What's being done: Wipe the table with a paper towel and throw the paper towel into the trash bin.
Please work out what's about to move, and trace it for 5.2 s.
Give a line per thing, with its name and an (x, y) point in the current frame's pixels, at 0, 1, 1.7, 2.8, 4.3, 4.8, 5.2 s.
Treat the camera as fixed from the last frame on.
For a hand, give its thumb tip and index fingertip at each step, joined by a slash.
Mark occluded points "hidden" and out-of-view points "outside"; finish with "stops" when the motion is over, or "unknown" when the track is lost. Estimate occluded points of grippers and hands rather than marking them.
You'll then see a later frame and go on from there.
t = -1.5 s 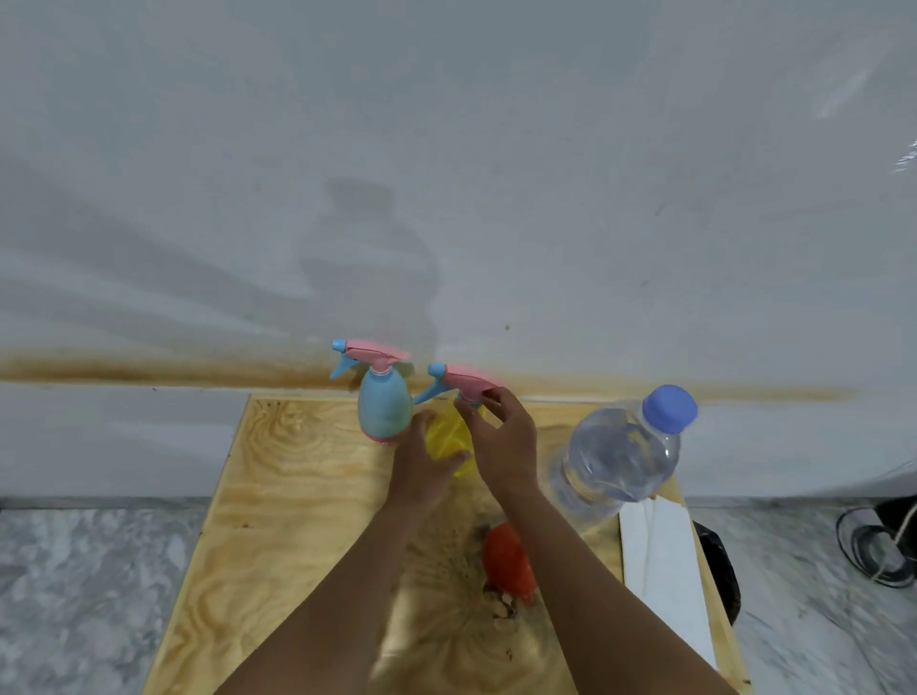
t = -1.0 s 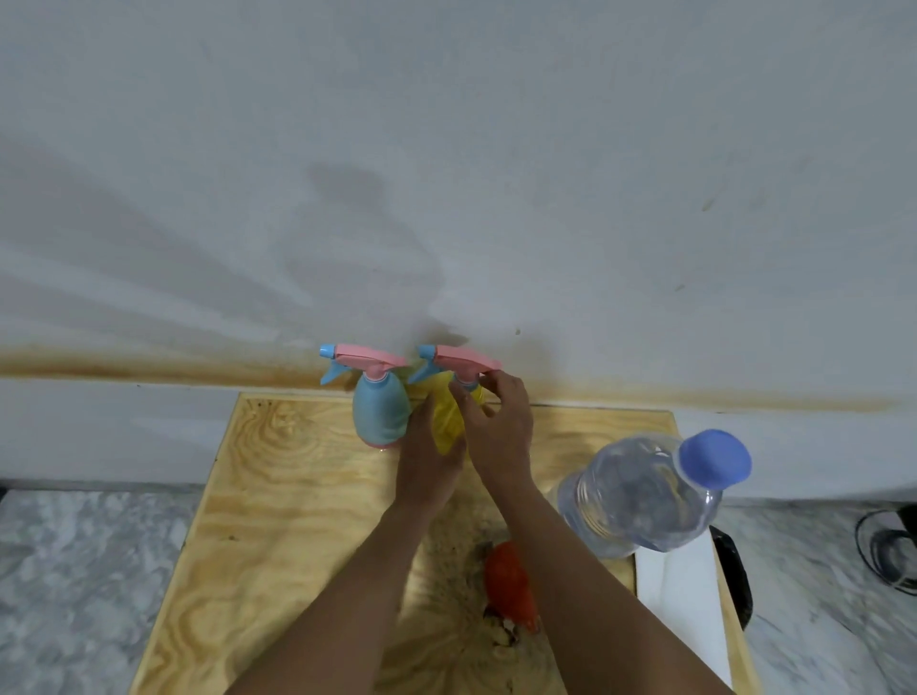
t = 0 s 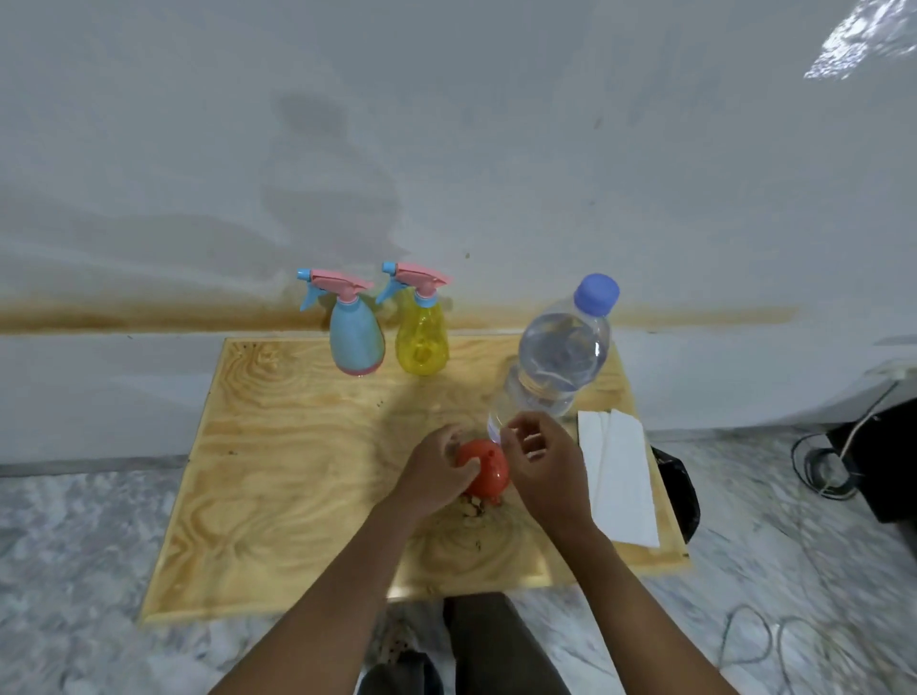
red funnel: (484, 469) (469, 445) (490, 348) (475, 353) stops
clear water bottle with blue cap: (556, 361) (557, 357) (581, 274) (573, 275) stops
white paper towel sheet: (623, 477) (623, 477) (623, 477) (612, 473) (633, 461) (658, 401) (540, 434)
left hand: (477, 459)/(464, 423) (471, 434)/(463, 416) (492, 335)/(488, 328) (519, 441)/(494, 413) (518, 485)/(492, 437) (523, 486)/(492, 438) (463, 466)/(432, 433)
right hand: (501, 432)/(510, 428) (519, 376)/(555, 338) (546, 285)/(587, 259) (600, 407)/(605, 402) (666, 443)/(668, 453) (710, 391)/(703, 392) (562, 399)/(550, 412)

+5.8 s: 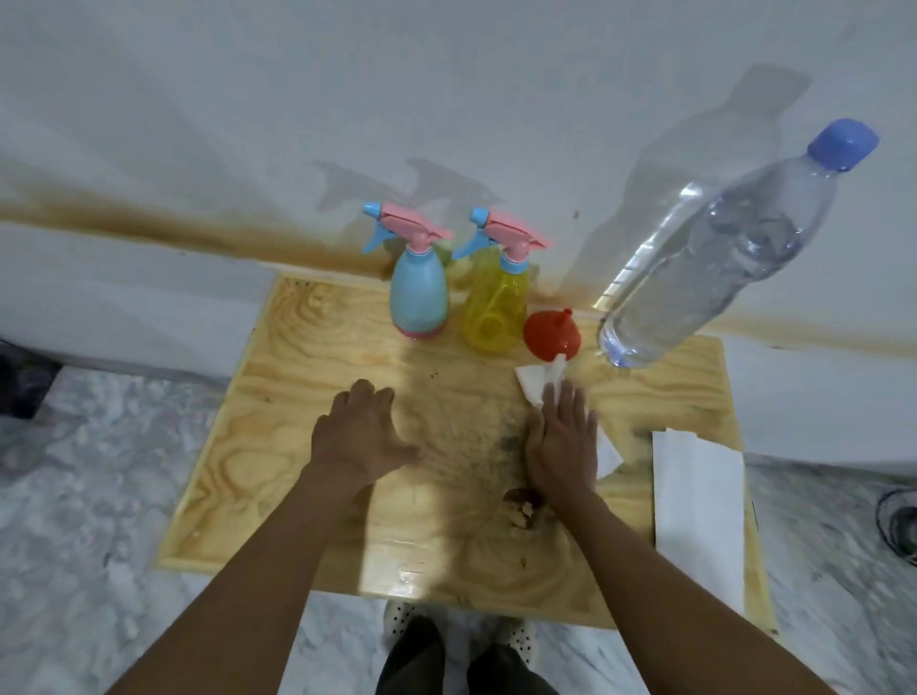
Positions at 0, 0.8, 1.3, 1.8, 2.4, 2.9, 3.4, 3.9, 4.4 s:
white paper towel sheet: (562, 408) (479, 381) (464, 363) (445, 363) (437, 399) (478, 399) (535, 437) (478, 462) (566, 472)
left hand: (428, 452)/(389, 399) (392, 461)/(366, 374) (390, 461)/(366, 374) (390, 463)/(366, 376) (391, 462)/(365, 377) (414, 466)/(363, 377) (411, 467)/(366, 379) (412, 466)/(393, 394) (549, 443)/(559, 447)
right hand: (540, 411)/(553, 382) (459, 410)/(453, 377) (452, 380)/(430, 343) (435, 381)/(416, 355) (429, 424)/(405, 404) (462, 415)/(448, 390) (534, 468)/(510, 423) (476, 482)/(465, 468) (569, 447)/(566, 434)

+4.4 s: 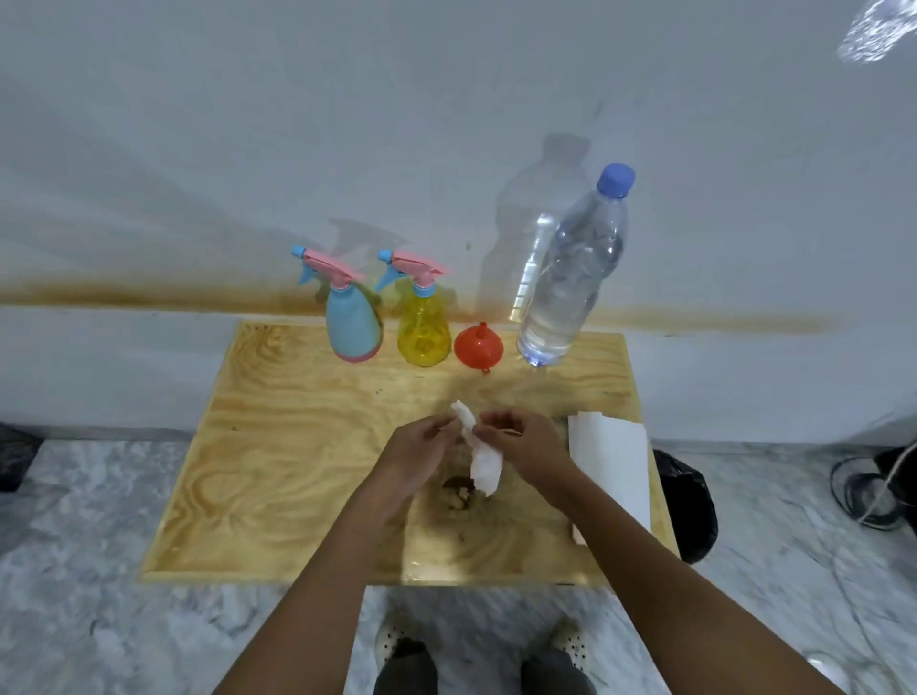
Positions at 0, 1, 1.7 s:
white paper towel sheet: (480, 450) (723, 501) (706, 495)
left hand: (463, 427)/(471, 430) (672, 492)/(646, 451) (668, 495)/(641, 448)
right hand: (477, 428)/(476, 418) (735, 503)/(724, 490) (730, 499)/(733, 490)

